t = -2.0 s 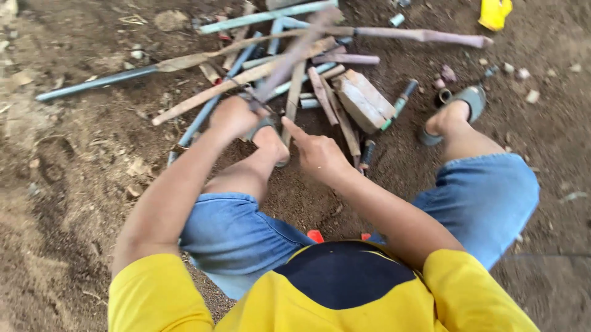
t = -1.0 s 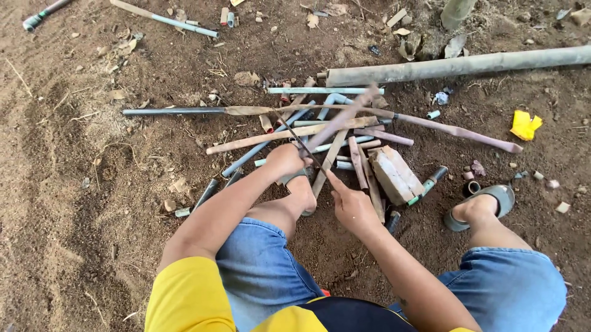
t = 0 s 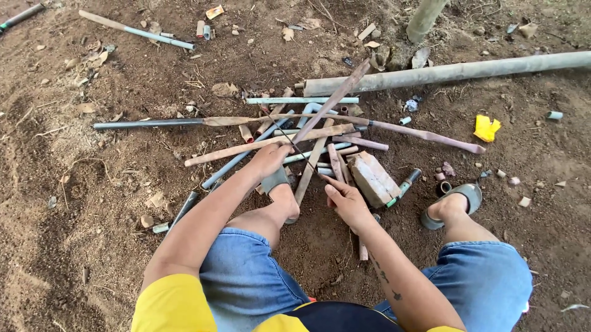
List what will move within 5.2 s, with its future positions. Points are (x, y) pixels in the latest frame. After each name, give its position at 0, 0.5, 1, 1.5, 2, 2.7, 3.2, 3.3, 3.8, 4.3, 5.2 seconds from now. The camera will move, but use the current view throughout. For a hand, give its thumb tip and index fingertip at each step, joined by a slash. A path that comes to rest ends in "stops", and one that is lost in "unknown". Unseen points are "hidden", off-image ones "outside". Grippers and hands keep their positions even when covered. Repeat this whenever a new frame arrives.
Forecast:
dusty purple pipe: (329, 104) (330, 108) (341, 128) (343, 125) (335, 120) (338, 116) (354, 130) (350, 122) (353, 125) (355, 124) (358, 125)
thin dark saw blade: (301, 154) (299, 149) (299, 147) (302, 146) (299, 145) (303, 147) (307, 143) (306, 144) (306, 143) (307, 138) (311, 143)
left hand: (291, 147)/(292, 156) (290, 146)/(293, 153) (299, 155)/(297, 165) (301, 154)/(295, 158) (297, 152)/(293, 154) (300, 151)/(294, 149) (309, 159)/(305, 156) (307, 156)/(303, 153) (308, 157)/(303, 153) (310, 155)/(306, 151) (312, 158)/(307, 155)

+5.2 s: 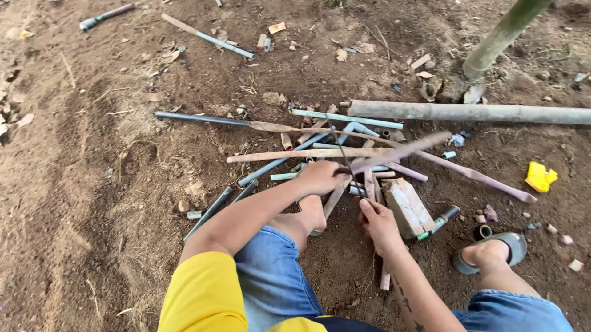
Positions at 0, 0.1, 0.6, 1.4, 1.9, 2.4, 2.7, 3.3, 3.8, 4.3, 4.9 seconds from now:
dusty purple pipe: (397, 154) (398, 152) (391, 141) (401, 156) (384, 138) (388, 138) (387, 135) (397, 142) (388, 136) (400, 151) (391, 146)
thin dark saw blade: (347, 164) (347, 159) (344, 157) (350, 161) (345, 159) (344, 158) (344, 155) (348, 155) (342, 151) (349, 159) (346, 159)
left hand: (347, 178)/(341, 175) (347, 177)/(341, 173) (345, 171)/(339, 171) (350, 175)/(342, 176) (342, 163)/(338, 164) (343, 164)/(338, 167) (343, 162)/(335, 165) (348, 166)/(343, 164) (343, 165)/(338, 165) (349, 174)/(345, 171) (344, 170)/(340, 168)
right hand: (364, 200)/(358, 198) (365, 199)/(356, 201) (367, 199)/(358, 200) (366, 199)/(364, 187) stops

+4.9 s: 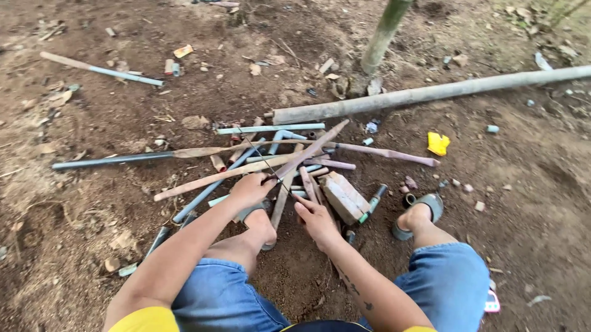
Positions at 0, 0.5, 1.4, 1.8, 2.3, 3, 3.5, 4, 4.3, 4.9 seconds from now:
thin dark saw blade: (273, 172) (280, 180) (282, 182) (282, 182) (276, 183) (274, 177) (272, 170) stops
right hand: (297, 204)/(294, 194) (296, 205)/(294, 195) (297, 203)/(292, 202) stops

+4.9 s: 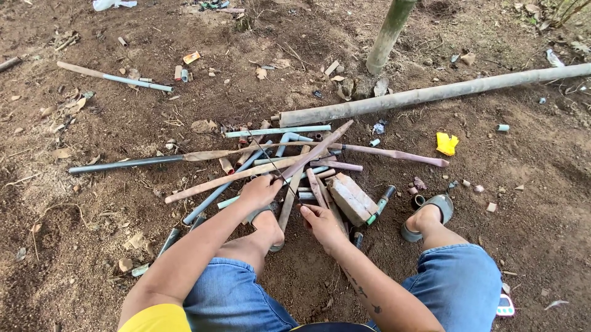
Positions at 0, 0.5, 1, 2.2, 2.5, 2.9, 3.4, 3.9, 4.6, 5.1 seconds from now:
dusty purple pipe: (316, 150) (317, 152) (318, 152) (305, 155) (304, 154) (304, 148) (304, 144) (295, 145) (306, 144) (315, 145)
thin dark saw blade: (278, 171) (279, 174) (279, 173) (275, 183) (277, 187) (280, 185) (274, 174) (276, 186) (277, 176) (279, 171)
left hand: (280, 181)/(276, 185) (281, 184)/(278, 185) (282, 184)/(279, 186) (287, 188)/(277, 193) (288, 187)/(277, 191) (278, 188)/(267, 195) (273, 184)/(265, 191) (267, 184)/(260, 191) (272, 184)/(265, 189) (280, 182)/(273, 187)
right hand: (303, 207)/(298, 205) (303, 209)/(299, 207) (304, 210)/(298, 207) (312, 209)/(309, 196) (315, 210)/(311, 198) (304, 213)/(299, 201) (308, 213)/(302, 202) (303, 218)/(298, 207) (308, 216)/(303, 206) (312, 211)/(304, 209)

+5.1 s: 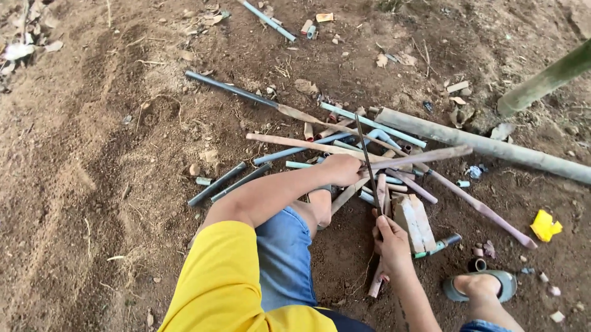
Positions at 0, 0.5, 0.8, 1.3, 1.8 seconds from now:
dusty purple pipe: (416, 159) (448, 171) (466, 166) (462, 146) (448, 135)
thin dark saw blade: (368, 166) (386, 171) (395, 175) (401, 167) (397, 172)
left hand: (362, 176)/(351, 177) (384, 183)/(365, 179) (391, 179)/(385, 165) (389, 172)/(380, 160) (383, 159)/(379, 158)
right hand: (382, 219)/(373, 213) (404, 230)/(393, 227) (413, 232)/(401, 233) (415, 238)/(406, 228) (415, 243)/(406, 230)

